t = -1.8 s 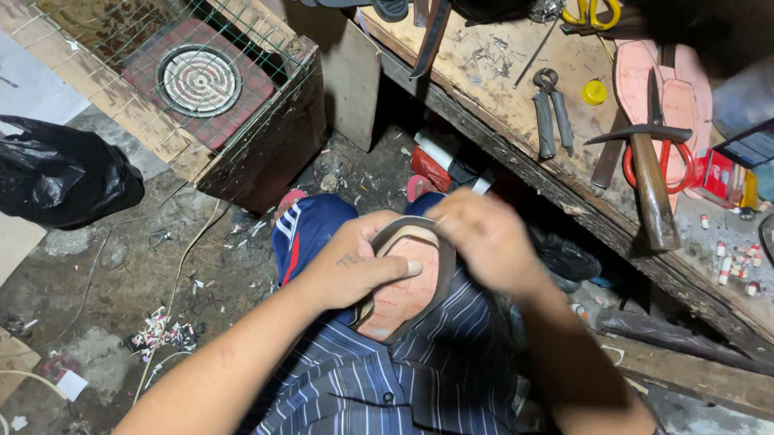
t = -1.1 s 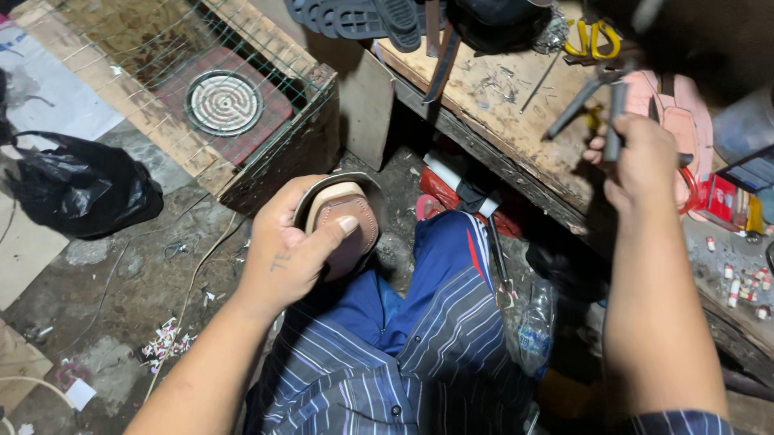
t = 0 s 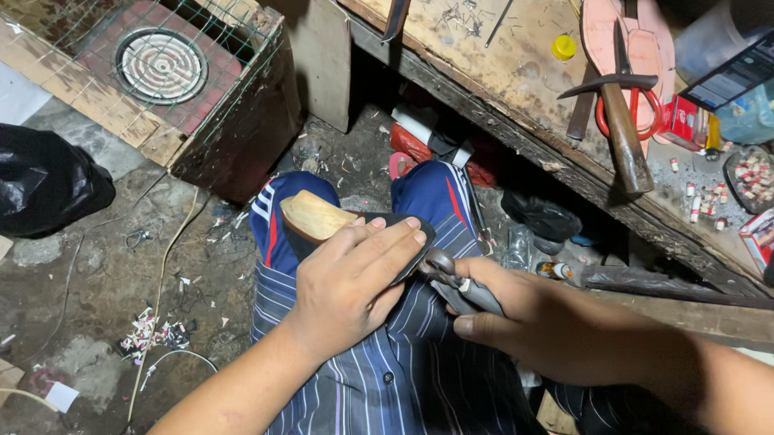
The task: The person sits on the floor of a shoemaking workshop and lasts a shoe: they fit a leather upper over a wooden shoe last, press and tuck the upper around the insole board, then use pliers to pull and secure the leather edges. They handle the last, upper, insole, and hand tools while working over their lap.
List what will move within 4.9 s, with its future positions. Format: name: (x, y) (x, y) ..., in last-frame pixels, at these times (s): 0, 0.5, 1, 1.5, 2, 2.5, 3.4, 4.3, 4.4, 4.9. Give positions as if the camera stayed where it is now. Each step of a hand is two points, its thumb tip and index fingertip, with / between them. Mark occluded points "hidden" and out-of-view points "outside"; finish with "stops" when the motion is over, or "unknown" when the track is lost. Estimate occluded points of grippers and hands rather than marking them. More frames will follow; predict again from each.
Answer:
black leather shoe on wooden last: (348, 236) (334, 210) (281, 134) (369, 235) (375, 235) (362, 246) (379, 227) (378, 214) stops
grey-handled lasting pliers: (460, 288) (415, 240) (326, 154) (387, 182) (398, 201) (381, 224) (441, 281) stops
wooden-handled cobbler's hammer: (623, 130) (623, 130) (623, 130) (623, 130) (623, 130) (623, 130) (623, 130) (435, 153) (441, 155) (439, 158)
left hand: (402, 276)/(418, 232) (375, 230)/(371, 183) (288, 137)/(280, 95) (361, 170)/(371, 157) (368, 172)/(377, 165) (362, 182)/(355, 186) (377, 169)/(364, 166) (376, 158)/(379, 149) (376, 162)/(381, 147) (377, 168)/(383, 146)
right hand: (455, 326)/(441, 292) (410, 265)/(422, 246) (319, 176)/(339, 156) (387, 207)/(403, 187) (407, 233)/(421, 216) (387, 256)/(402, 238) (521, 185)/(537, 172) (429, 175)/(436, 156) (430, 171)/(435, 151) (432, 174)/(442, 154)

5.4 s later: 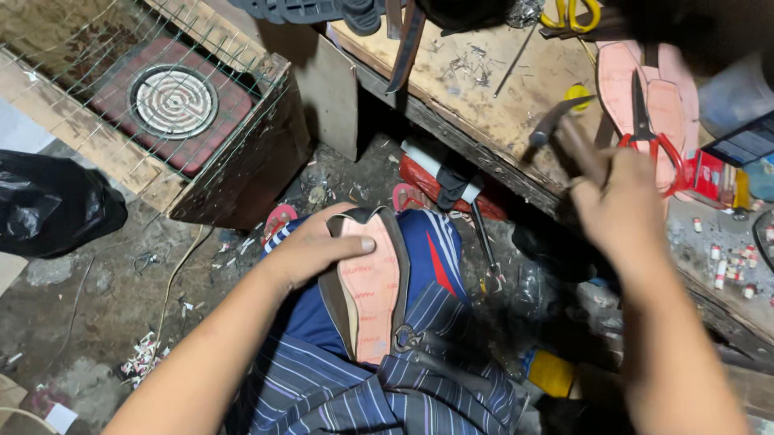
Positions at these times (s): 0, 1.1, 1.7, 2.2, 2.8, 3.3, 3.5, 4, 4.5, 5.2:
black leather shoe on wooden last: (366, 284) (420, 311) (426, 320) (309, 295) (304, 315) (302, 311) (316, 297) (337, 287) (347, 283) (264, 325)
grey-handled lasting pliers: (438, 356) (510, 382) (471, 339) (302, 313) (329, 353) (310, 324) (318, 322) (318, 324) (342, 324) (385, 310)
wooden-handled cobbler's hammer: (580, 147) (633, 178) stops
left hand: (368, 244)/(373, 222) (432, 344)/(440, 296) (435, 346)/(438, 299) (262, 317)/(252, 284) (251, 373)/(273, 328) (246, 341)/(257, 304) (262, 329)/(275, 292) (288, 312)/(301, 278) (297, 317)/(299, 273) (254, 295)/(240, 245)
right hand: (579, 184)/(604, 163) (513, 424)/(478, 372) (450, 360)/(444, 344) (295, 337)/(302, 297) (323, 393)/(329, 333) (295, 340)/(313, 321) (312, 345)/(329, 321) (321, 355)/(338, 333) (335, 353)/(347, 326) (368, 318)/(363, 287)

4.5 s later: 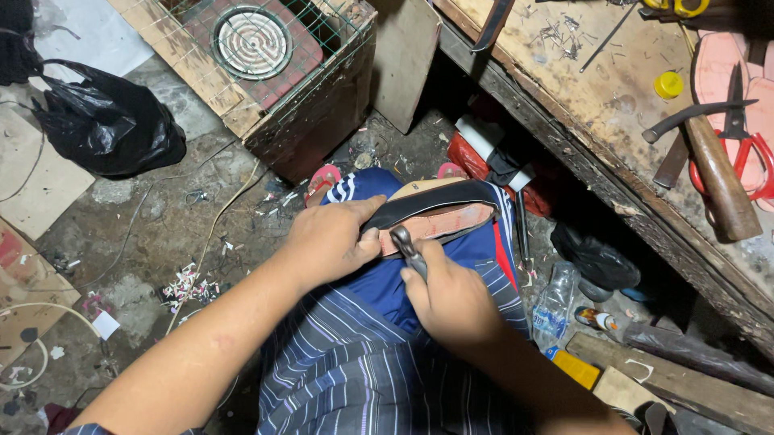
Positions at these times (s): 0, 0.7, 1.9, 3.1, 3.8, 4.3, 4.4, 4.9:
black leather shoe on wooden last: (426, 213) (371, 217) (443, 232) (453, 212) (475, 211) (456, 212) (455, 213) (462, 211)
grey-handled lasting pliers: (411, 254) (461, 246) (533, 261) (514, 232) (506, 231) (536, 241) (539, 235) (509, 311)
left hand: (375, 236)/(381, 197) (370, 183)/(361, 136) (507, 247)/(529, 202) (495, 217)/(506, 192) (495, 220)/(507, 186) (500, 209)/(497, 186) (498, 217)/(497, 186) (488, 198)/(490, 165)
right hand: (406, 276)/(418, 255) (447, 244)/(443, 217) (527, 278)/(537, 261) (508, 246)/(518, 228) (510, 258)/(522, 250) (520, 255)/(535, 243) (528, 254)/(541, 238) (500, 325)/(513, 309)

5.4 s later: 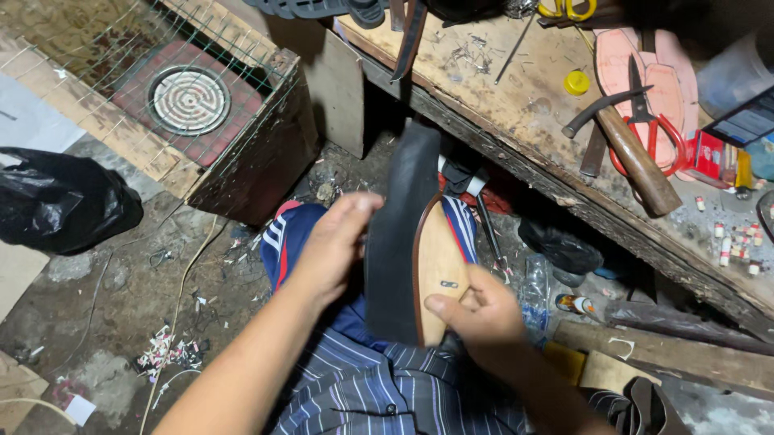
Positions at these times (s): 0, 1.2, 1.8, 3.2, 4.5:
black leather shoe on wooden last: (414, 242) (347, 229) (366, 276) (312, 291) (136, 103)
grey-handled lasting pliers: hidden (446, 333) (446, 333) (446, 333) (426, 292)
left hand: (369, 209)/(394, 209) (326, 256)/(350, 219) (335, 310)/(373, 259) (252, 310)/(315, 290) (135, 159)/(109, 144)
right hand: (432, 306)/(433, 280) outside (451, 215)/(419, 191) (336, 239)/(327, 196) (435, 287)/(439, 274)

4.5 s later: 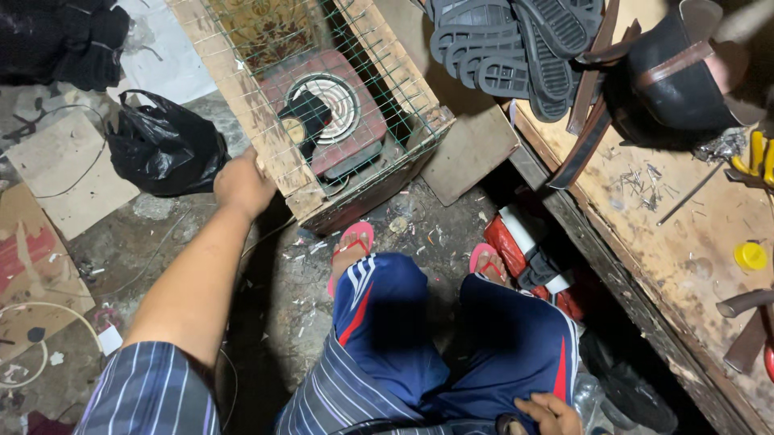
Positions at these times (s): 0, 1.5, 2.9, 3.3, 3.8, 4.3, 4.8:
black leather shoe on wooden last: (302, 124) (302, 125) (600, 428) (549, 431) (536, 411) (525, 429) (529, 422)
grey-handled lasting pliers: (510, 425) (521, 424) outside outside outside outside outside
left hand: (280, 176)/(263, 153) (284, 167)/(268, 156) outside/(629, 403) outside/(631, 426) outside/(618, 403) outside/(623, 429) outside/(596, 407)
right hand: (516, 417)/(525, 404) (521, 411)/(539, 391) outside outside/(628, 434) outside/(593, 426) outside outside

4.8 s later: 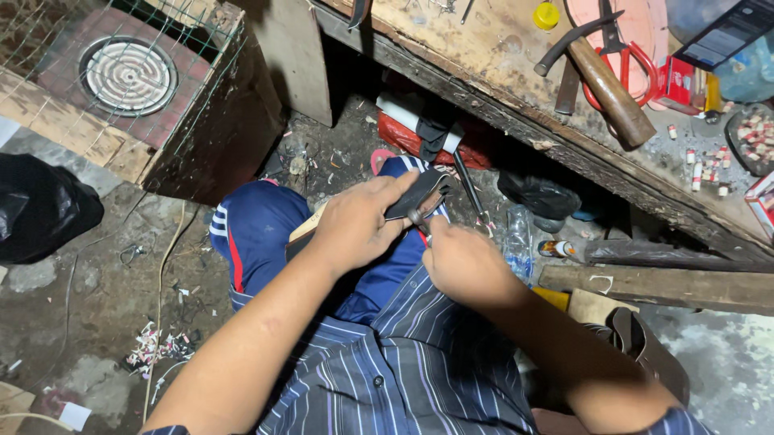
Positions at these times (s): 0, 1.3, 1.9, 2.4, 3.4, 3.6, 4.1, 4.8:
black leather shoe on wooden last: (369, 214) (357, 218) (362, 211) (356, 221) (353, 228) (356, 235) (357, 227) (366, 224)
grey-handled lasting pliers: (422, 222) (427, 225) (438, 213) (448, 216) (438, 217) (454, 223) (453, 216) (442, 225)
left hand: (404, 224)/(412, 171) (409, 205)/(406, 177) (411, 203)/(405, 176) (424, 206)/(414, 180) (427, 207)/(416, 198) (432, 217)/(421, 201) (429, 205)/(414, 200) (432, 204)/(430, 194)
right hand: (431, 247)/(441, 238) (423, 253)/(437, 229) (425, 217)/(432, 208) (442, 234)/(445, 205) (441, 237)/(450, 223) (457, 245)/(463, 232) (457, 235)/(451, 208) (455, 252)/(459, 231)

